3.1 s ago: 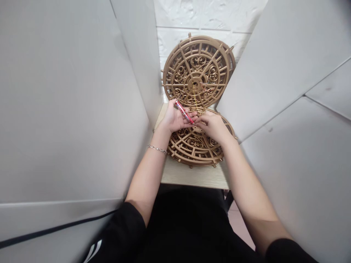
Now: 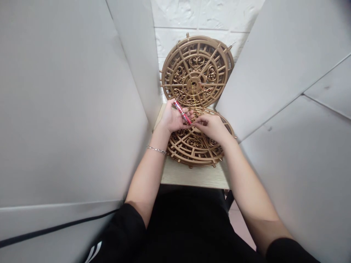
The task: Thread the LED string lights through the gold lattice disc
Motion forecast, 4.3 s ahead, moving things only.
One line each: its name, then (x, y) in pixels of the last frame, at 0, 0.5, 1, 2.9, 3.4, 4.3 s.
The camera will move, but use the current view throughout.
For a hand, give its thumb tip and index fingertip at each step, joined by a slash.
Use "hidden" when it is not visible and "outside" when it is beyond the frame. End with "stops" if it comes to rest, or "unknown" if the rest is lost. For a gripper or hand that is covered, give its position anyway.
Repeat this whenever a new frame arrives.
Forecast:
right hand: (195, 125)/(193, 125) (195, 124)/(194, 125) (200, 113)/(197, 118) (205, 111)/(194, 115) (205, 107)/(198, 106) (199, 112)/(192, 108)

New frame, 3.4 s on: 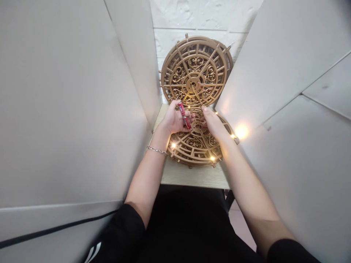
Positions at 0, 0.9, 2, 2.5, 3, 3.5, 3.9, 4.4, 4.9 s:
LED string lights with yellow wire: (199, 110) (196, 111) (193, 111) stops
left hand: (180, 101)/(185, 113) (181, 101)/(185, 114) (176, 99)/(186, 107) (173, 97)/(183, 107) (173, 100)/(179, 109) stops
right hand: (204, 107)/(198, 106) (198, 112)/(191, 108) (211, 109)/(207, 98) (193, 121)/(191, 120) (198, 116)/(198, 117) (192, 124)/(192, 124) (192, 125)/(193, 126) (191, 124)/(191, 122) (195, 121)/(192, 120)

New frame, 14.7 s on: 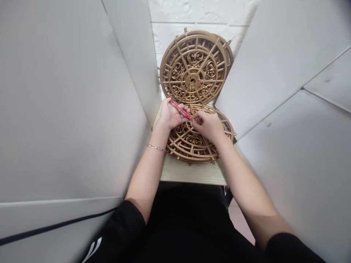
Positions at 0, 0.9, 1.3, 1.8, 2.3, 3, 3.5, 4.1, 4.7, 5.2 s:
left hand: (171, 98)/(179, 105) (173, 98)/(179, 105) (173, 98)/(179, 105) (173, 98)/(179, 105) (171, 97)/(178, 105) (171, 98)/(177, 106) (175, 101)/(177, 107) (178, 101)/(180, 108) stops
right hand: (194, 121)/(193, 122) (194, 121)/(193, 122) (194, 121)/(193, 122) (194, 121)/(193, 121) (198, 114)/(198, 116) (222, 95)/(218, 105) (199, 110)/(201, 115) (196, 112)/(201, 116) stops

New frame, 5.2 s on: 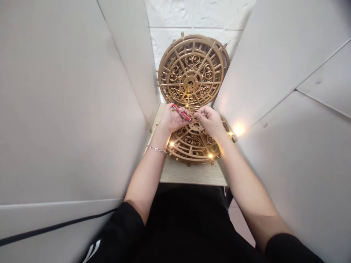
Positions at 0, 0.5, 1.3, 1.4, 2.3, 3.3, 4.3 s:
right hand: (194, 113)/(198, 118) (215, 99)/(211, 110) (190, 120)/(194, 121) (190, 120)/(194, 121) (188, 121)/(189, 122) (190, 122)/(190, 123) (188, 125)/(191, 121)

